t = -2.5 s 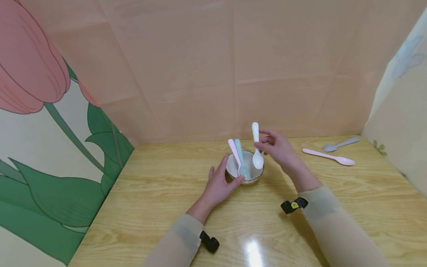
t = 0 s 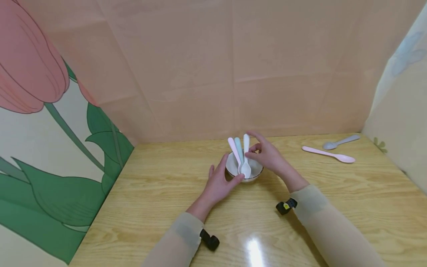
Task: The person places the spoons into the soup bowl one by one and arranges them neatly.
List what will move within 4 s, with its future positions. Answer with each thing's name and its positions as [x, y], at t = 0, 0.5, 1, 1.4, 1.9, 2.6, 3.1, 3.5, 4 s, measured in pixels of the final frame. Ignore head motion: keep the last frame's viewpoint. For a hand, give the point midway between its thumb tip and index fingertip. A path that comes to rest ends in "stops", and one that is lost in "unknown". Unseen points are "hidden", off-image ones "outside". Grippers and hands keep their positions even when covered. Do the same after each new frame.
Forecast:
right hand: [254, 143] [254, 145] [254, 146] [256, 144] [265, 141] [283, 143] [297, 137] [314, 133] [324, 136]

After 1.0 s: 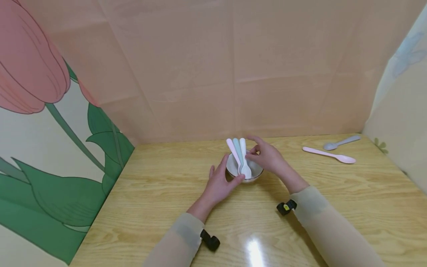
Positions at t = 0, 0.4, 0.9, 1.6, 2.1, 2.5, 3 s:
right hand: [254, 146] [256, 145] [265, 142] [283, 143] [297, 137] [314, 133] [325, 137]

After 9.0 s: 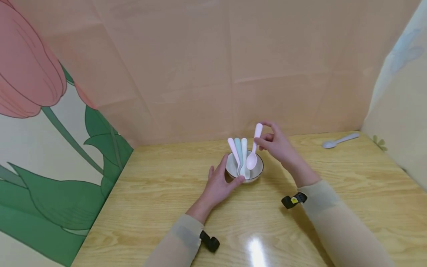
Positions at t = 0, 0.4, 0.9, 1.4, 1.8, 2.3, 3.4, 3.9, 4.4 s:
pink plastic spoon: hidden [252, 151] [251, 154] [250, 157] stops

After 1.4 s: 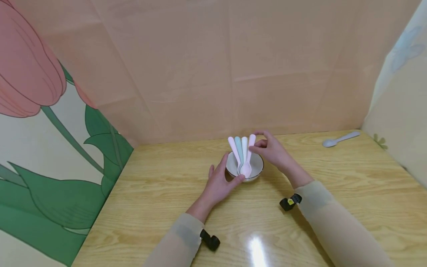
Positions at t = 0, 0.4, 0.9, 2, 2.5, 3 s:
right hand: [259, 140] [259, 142] [259, 142] [258, 144] [263, 140] [274, 136]

